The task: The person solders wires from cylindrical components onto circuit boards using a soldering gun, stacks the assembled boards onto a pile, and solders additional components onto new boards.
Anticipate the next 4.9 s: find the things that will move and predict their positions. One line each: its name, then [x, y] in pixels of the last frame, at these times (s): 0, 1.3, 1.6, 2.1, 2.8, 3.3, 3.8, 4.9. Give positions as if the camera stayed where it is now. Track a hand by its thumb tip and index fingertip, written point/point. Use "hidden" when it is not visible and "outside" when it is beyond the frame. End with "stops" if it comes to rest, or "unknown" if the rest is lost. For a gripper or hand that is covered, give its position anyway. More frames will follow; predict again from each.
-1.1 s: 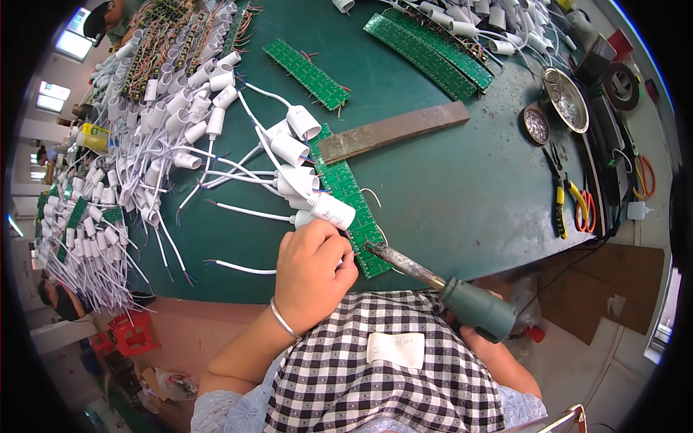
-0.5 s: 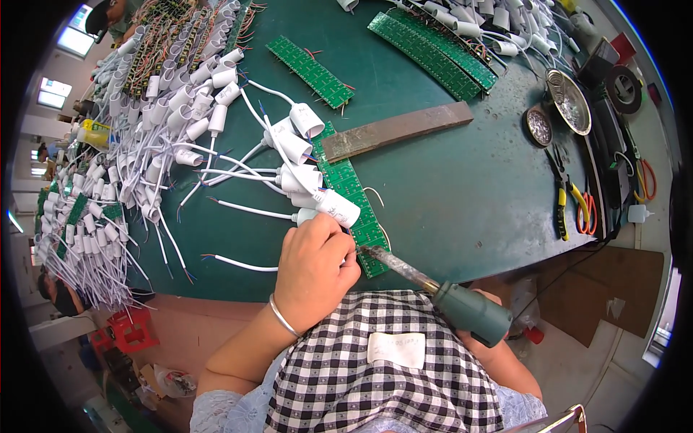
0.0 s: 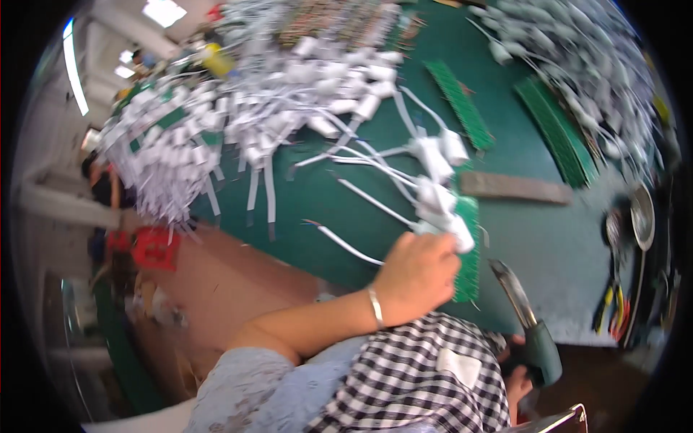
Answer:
green soldering gun: [538, 344] [533, 340] [535, 346] [514, 362] [498, 362] [516, 361] stops
white cylindrical socket with cable: hidden [401, 299] [414, 287] [421, 280] stops
left hand: [448, 280]/[448, 275] [402, 308]/[408, 290] [415, 288]/[421, 279] [428, 288]/[433, 284] [428, 289]/[433, 286] [428, 289]/[433, 285] [427, 288]/[432, 285] [426, 290]/[435, 290]
right hand: [522, 364]/[516, 339] [517, 367]/[519, 336] [518, 375]/[524, 342] [496, 384]/[497, 359] [478, 381]/[486, 361] [501, 386]/[499, 356] [497, 385]/[496, 356] [489, 386]/[500, 358]

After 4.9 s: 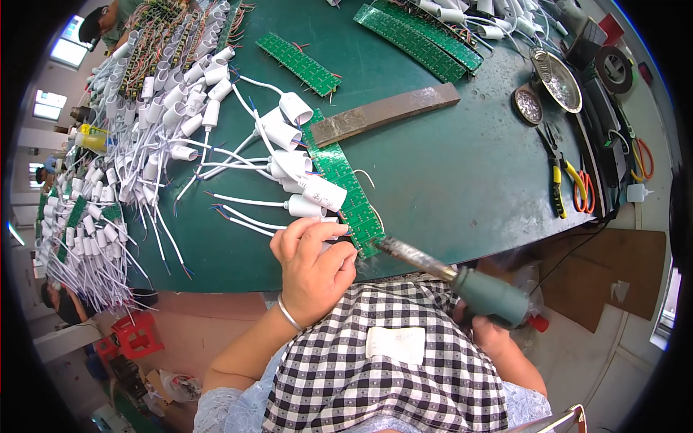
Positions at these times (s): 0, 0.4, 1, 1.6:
green soldering gun: [480, 291] [506, 267] [516, 260] [522, 256]
left hand: [343, 258]/[348, 254] [344, 257]/[348, 254] [316, 396]/[339, 370] unknown
right hand: [465, 324]/[464, 290] [496, 305]/[485, 268] [505, 294]/[493, 261] [515, 290]/[487, 263]

